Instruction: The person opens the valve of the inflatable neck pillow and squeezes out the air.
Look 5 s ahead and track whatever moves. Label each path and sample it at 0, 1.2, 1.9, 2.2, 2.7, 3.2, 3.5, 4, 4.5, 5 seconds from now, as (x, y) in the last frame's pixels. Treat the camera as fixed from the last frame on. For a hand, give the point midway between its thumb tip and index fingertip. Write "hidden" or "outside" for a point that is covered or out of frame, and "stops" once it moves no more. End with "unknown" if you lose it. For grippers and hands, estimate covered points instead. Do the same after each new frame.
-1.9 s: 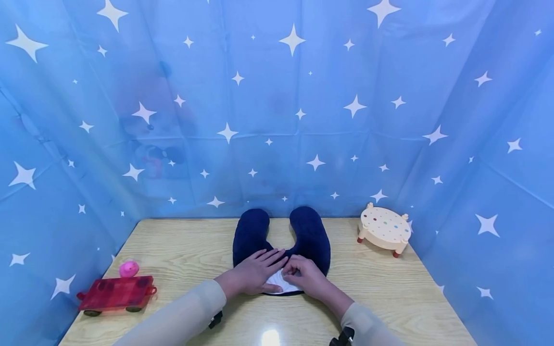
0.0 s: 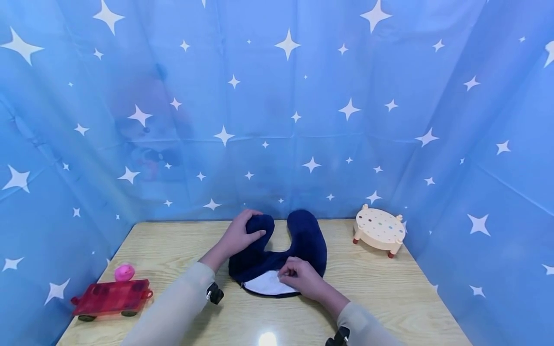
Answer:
left hand: (271, 224) (270, 240) (274, 256) (274, 260) (277, 263) stops

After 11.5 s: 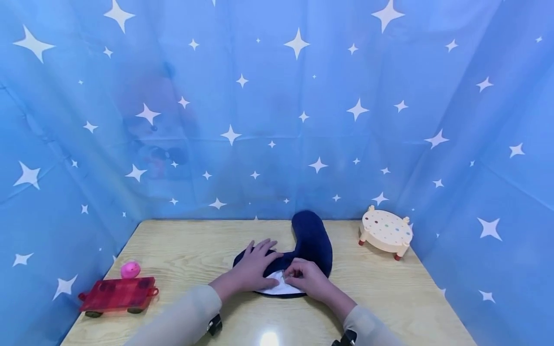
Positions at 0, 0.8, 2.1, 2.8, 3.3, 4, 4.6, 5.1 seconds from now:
left hand: (289, 268) (293, 281) stops
right hand: (291, 278) (298, 274) (306, 214) (306, 223) (306, 230) (304, 239) (306, 243) (307, 245)

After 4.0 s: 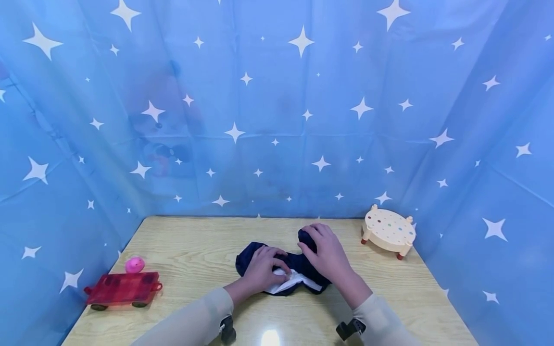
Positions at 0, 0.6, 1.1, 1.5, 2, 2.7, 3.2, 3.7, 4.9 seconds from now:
right hand: (307, 237) (308, 241) (309, 243) (310, 246) (308, 253) (305, 260) stops

